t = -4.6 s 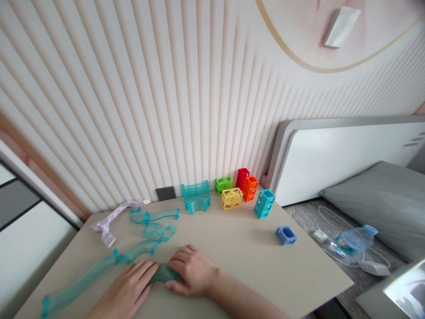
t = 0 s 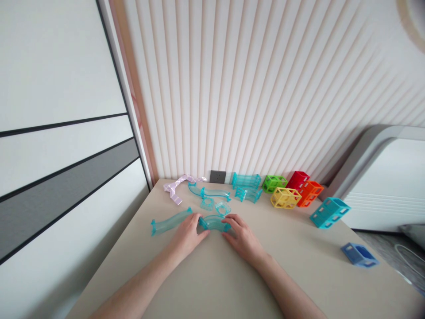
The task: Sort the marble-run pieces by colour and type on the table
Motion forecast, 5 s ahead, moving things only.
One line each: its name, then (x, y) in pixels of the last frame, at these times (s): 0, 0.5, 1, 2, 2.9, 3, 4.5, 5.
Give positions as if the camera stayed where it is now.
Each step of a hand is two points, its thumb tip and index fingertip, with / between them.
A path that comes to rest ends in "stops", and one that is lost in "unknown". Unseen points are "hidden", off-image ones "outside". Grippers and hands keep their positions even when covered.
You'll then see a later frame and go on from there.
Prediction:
left hand: (205, 231)/(204, 219) (205, 230)/(203, 219) (203, 228)/(201, 211) (205, 228)/(200, 224) (192, 210)/(188, 206) (185, 206)/(182, 203) (199, 217)/(198, 209) (205, 235)/(212, 218)
right hand: (226, 233)/(221, 223) (226, 231)/(225, 217) (225, 230)/(226, 217) (226, 230)/(226, 220) (226, 231)/(227, 214) (226, 231)/(227, 214) (223, 236)/(222, 218) (223, 236)/(221, 218)

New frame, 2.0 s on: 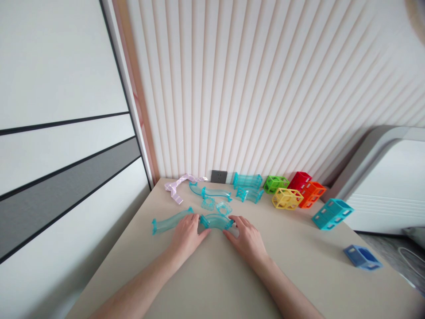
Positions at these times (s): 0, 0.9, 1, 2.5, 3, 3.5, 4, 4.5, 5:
left hand: (206, 228)/(201, 224) (193, 209)/(189, 205) (186, 205)/(184, 203) (200, 217)/(199, 208) (206, 235)/(213, 218) (203, 233)/(210, 218) (203, 232)/(210, 218) (209, 230)/(210, 214) (192, 211)/(197, 212)
right hand: (227, 230)/(227, 220) (227, 231)/(229, 214) (227, 231)/(228, 214) (224, 236)/(223, 218) (224, 236)/(223, 218) (223, 236)/(223, 218) (222, 234)/(222, 218) (230, 222)/(227, 215) (222, 209)/(218, 208)

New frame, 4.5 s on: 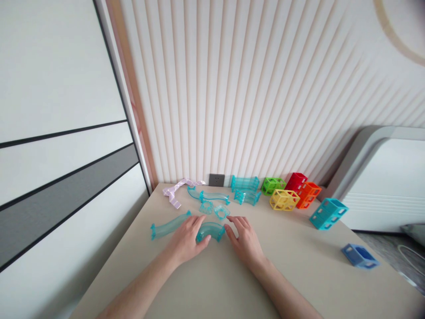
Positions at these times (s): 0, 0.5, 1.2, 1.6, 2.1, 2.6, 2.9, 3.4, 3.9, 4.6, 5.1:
teal curved track piece: (194, 193) (194, 193) (193, 189) (190, 186) (221, 215) (211, 220) (211, 223) (210, 224) (210, 223) (210, 220) (210, 219)
left hand: (207, 234)/(208, 217) (190, 215)/(195, 216) (191, 217)/(196, 221) (192, 217)/(196, 219) (197, 221)/(183, 199) (202, 224)/(200, 215) (203, 228)/(201, 221) (202, 233)/(204, 222) (201, 238)/(202, 214) (200, 228)/(196, 209) (202, 227)/(194, 208)
right hand: (227, 225)/(225, 218) (220, 212)/(216, 212) (196, 198)/(198, 193) (199, 191)/(196, 191) (224, 205)/(224, 213) (225, 216)/(223, 209) (222, 229)/(224, 216) (222, 235)/(222, 222) (220, 234)/(223, 221) (219, 230)/(225, 224) (219, 229)/(226, 223)

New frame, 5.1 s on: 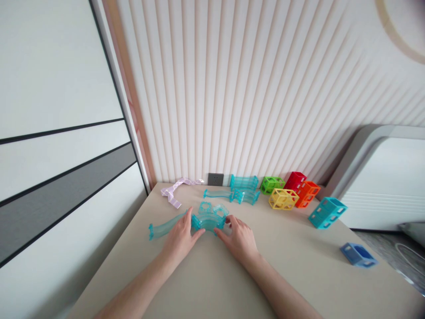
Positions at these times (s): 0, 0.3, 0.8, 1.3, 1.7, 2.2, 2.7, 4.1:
teal curved track piece: (209, 224) (209, 224) (209, 225) (209, 224) (209, 225) (209, 225) (215, 223) (248, 210)
teal curved track piece: (209, 222) (209, 221) (209, 222) (209, 222) (209, 222) (209, 223) (215, 221) (248, 207)
teal curved track piece: (209, 219) (209, 219) (209, 220) (209, 219) (209, 220) (209, 220) (215, 218) (248, 206)
left hand: (200, 226)/(193, 208) (201, 225)/(192, 218) (200, 228)/(191, 224) (198, 229)/(191, 226) (198, 229)/(191, 226) (198, 229)/(191, 227) (204, 229)/(199, 226) unknown
right hand: (218, 228)/(225, 223) (218, 229)/(225, 223) (218, 231)/(224, 226) (218, 231)/(224, 229) (218, 231)/(224, 229) (218, 232)/(225, 231) (226, 230)/(232, 229) (259, 216)/(261, 215)

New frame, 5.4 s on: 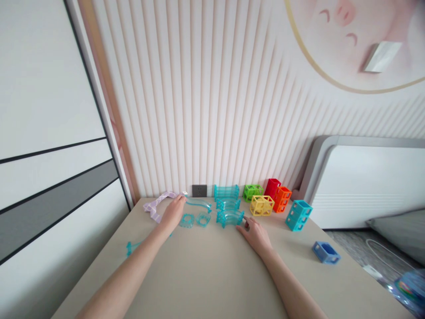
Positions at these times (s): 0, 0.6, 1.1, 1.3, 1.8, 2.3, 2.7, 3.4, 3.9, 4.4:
long teal wavy track: (143, 244) (143, 244) (149, 238) (150, 239) (163, 240) (188, 235) (186, 236) (191, 229) (188, 226) (185, 224)
long teal wavy track: (198, 204) (194, 223) (204, 221) (201, 224) (204, 221) (204, 223) (203, 223) (205, 220) stops
left hand: (182, 202)/(188, 203) (170, 223)/(179, 221) (164, 233)/(165, 224) (162, 239)/(164, 233) (174, 224)/(170, 228) (188, 225)/(190, 224) (188, 228)/(187, 225) (194, 236)/(193, 222) (191, 231)/(194, 224) (187, 227)/(192, 221)
right hand: (239, 225)/(241, 221) (199, 235)/(199, 217) (209, 230)/(209, 216) (206, 233)/(205, 219) (208, 231)/(208, 217) (207, 233)/(206, 219) (207, 232)/(205, 220) (211, 228)/(209, 218) (210, 228)/(206, 217) (210, 227)/(206, 220)

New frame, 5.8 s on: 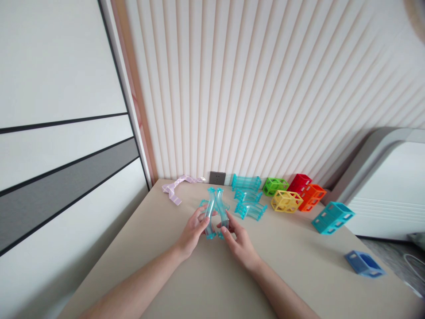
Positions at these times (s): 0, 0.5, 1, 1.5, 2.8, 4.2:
long teal wavy track: (209, 214) (209, 213) (206, 212) (205, 213) (213, 234) (206, 208)
long teal wavy track: (222, 211) (222, 212) (223, 209) (217, 218) (228, 241) (214, 207)
left hand: (210, 216)/(211, 206) (208, 214)/(213, 209) (204, 211)/(210, 206) (202, 211)/(208, 212) (214, 223)/(223, 229) (210, 217)/(209, 205)
right hand: (223, 226)/(223, 209) (219, 229)/(223, 210) (224, 226)/(226, 211) (228, 226)/(224, 214) (237, 224)/(231, 223) (226, 227)/(222, 216)

